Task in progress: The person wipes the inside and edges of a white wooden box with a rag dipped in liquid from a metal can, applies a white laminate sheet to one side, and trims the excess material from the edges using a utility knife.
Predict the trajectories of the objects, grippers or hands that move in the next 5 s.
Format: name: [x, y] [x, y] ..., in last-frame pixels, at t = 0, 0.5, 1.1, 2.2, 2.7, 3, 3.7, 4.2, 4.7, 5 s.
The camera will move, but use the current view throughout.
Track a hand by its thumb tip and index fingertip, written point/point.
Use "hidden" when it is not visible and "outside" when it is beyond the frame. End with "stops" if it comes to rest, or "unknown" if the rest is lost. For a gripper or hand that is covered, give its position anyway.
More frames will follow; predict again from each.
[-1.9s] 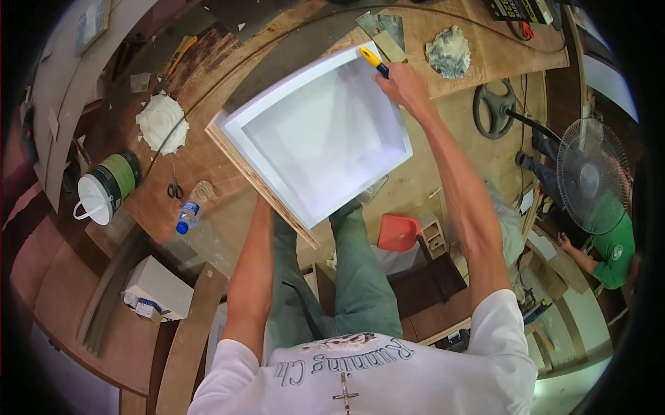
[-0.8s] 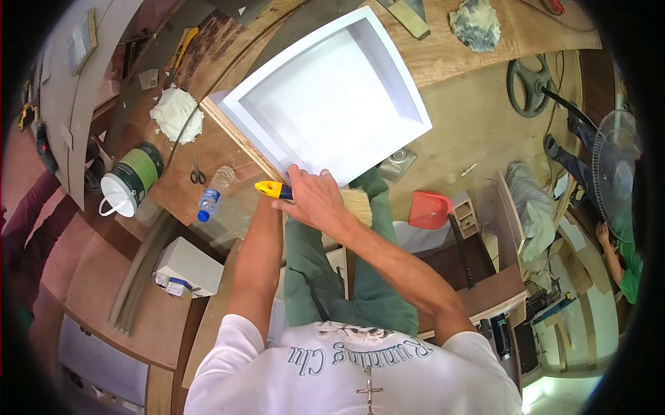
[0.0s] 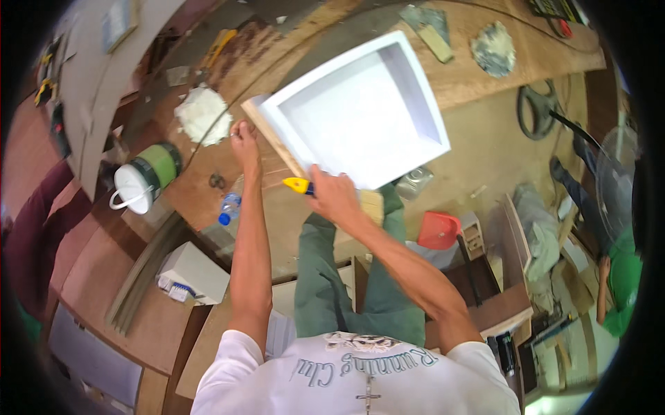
yellow and blue paintbrush: [327, 194] [452, 106] [421, 56] [425, 81] stops
white rag: [203, 115] [171, 115] [179, 114] [238, 171] [303, 293] [335, 271] [399, 282] [429, 270] [413, 249] [399, 226]
left hand: [240, 123]/[245, 119] [176, 122]/[167, 118] [162, 122]/[157, 124] [205, 209]/[205, 185] [294, 259]/[297, 253] [315, 282]/[314, 271] [376, 281]/[370, 268] [383, 212]/[379, 203] [396, 101]/[392, 96] [386, 82]/[386, 80]
right hand: [313, 192]/[319, 177] [441, 101]/[447, 98] [414, 58]/[422, 54] [226, 231]/[210, 190] [298, 279]/[299, 248] [335, 246]/[349, 229] [393, 259]/[400, 247] [424, 252]/[432, 244] [409, 237]/[415, 233] [395, 215]/[401, 209]

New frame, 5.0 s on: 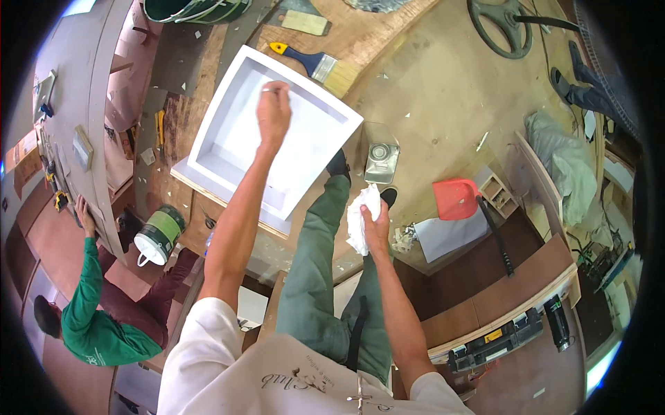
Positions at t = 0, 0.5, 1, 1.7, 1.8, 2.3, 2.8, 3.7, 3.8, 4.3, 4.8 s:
white rag: [362, 219] [391, 223] [370, 217] [396, 209] [404, 202] [425, 163] [414, 152] [428, 140] [428, 140] [434, 139] [436, 139]
rectangular metal can: [380, 159] [380, 159] [380, 159] [380, 159] [380, 159] [385, 158] [391, 152] [425, 136] stops
left hand: [283, 91]/[283, 89] [266, 84]/[263, 80] [268, 73]/[264, 75] [308, 169]/[307, 170] [365, 191]/[361, 185] [395, 180]/[362, 174] [391, 174]/[362, 162] [415, 159]/[406, 135] [417, 159]/[410, 135] [425, 159]/[422, 137] [428, 159]/[429, 138]
right hand: [368, 207]/[378, 198] [393, 210]/[402, 204] [372, 204]/[380, 196] [399, 197]/[407, 190] [406, 189]/[415, 181] [427, 157]/[431, 144] [415, 148]/[419, 131] [435, 124]/[426, 122] [436, 124]/[427, 122] [441, 123]/[432, 120] [443, 124]/[435, 120]

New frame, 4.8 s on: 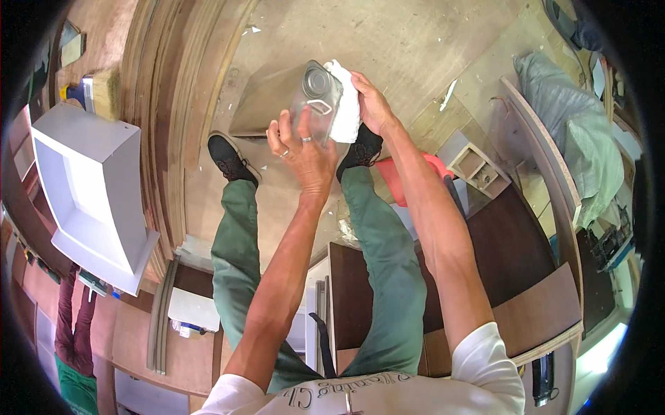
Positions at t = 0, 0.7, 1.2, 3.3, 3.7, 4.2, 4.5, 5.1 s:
white rag: [344, 102] [345, 104] [318, 121] [78, 154] [96, 195] [106, 144] [98, 154] [125, 165]
rectangular metal can: [296, 102] [303, 101] [271, 128] [128, 219] stops
left hand: [325, 140]/[306, 109] [325, 140]/[310, 110] [293, 158]/[246, 136] [57, 231]/[55, 226] stops
right hand: [351, 75]/[339, 70] [356, 80]/[342, 75] [320, 93]/[311, 89] [81, 163]/[73, 152] [99, 202]/[92, 198] [101, 147]/[93, 121] [91, 140]/[84, 115] [115, 143]/[110, 116]

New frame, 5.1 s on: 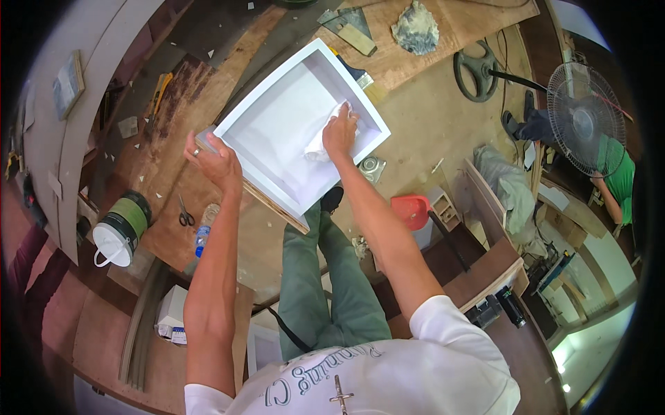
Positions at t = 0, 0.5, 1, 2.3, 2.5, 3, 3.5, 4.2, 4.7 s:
white rag: [326, 135] [305, 106] [307, 146] [298, 113] [290, 152] [262, 164] [280, 182] [261, 144] [268, 145]
right hand: [330, 117]/[343, 101] [310, 87]/[322, 73] [299, 150]/[296, 133] [298, 120]/[283, 114] [286, 160]/[271, 157] [252, 156]/[241, 150] [273, 186]/[262, 179] [238, 158]/[231, 151] [265, 126]/[260, 123]

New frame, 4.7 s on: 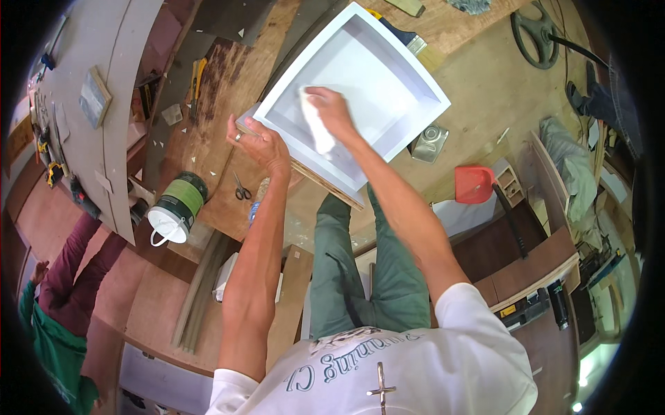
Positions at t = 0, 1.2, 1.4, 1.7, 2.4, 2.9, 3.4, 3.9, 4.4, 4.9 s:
white wooden box: [348, 102] [353, 97] [348, 103] [339, 102] [347, 99] [346, 102] [343, 106] [344, 109] [342, 111] [339, 115]
white rag: [316, 119] [268, 103] [306, 59] [284, 77] [281, 121] [357, 160] [347, 176] [372, 177] [349, 176] [375, 183]
right hand: [310, 101]/[306, 97] [269, 118]/[257, 112] [302, 81]/[291, 71] [288, 93]/[281, 81] [280, 127]/[272, 123] [365, 175]/[355, 173] [348, 183]/[343, 175] [351, 179]/[344, 175] [356, 183]/[350, 179] [345, 178]/[344, 173]

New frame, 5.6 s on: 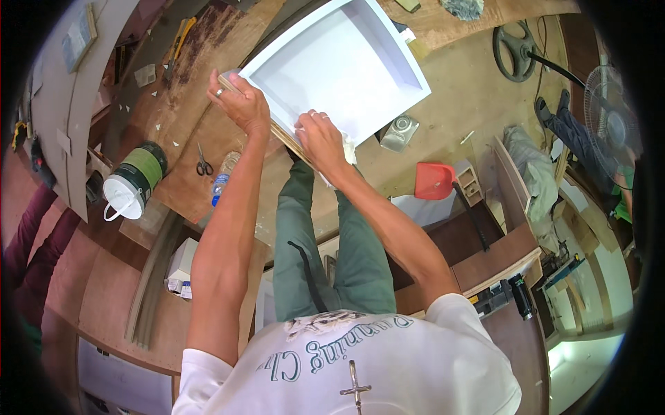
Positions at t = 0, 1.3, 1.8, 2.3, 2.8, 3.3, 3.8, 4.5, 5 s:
white rag: [346, 148] [350, 151] [357, 162] [361, 168] [365, 162] [355, 157] [353, 155] [364, 166] [355, 157]
right hand: [304, 137]/[306, 133] [308, 140]/[310, 136] [320, 153]/[322, 147] [324, 158]/[325, 153] [338, 170]/[337, 167] [330, 161]/[331, 158] [317, 148]/[319, 146] [323, 158]/[325, 156] [317, 150]/[318, 148]

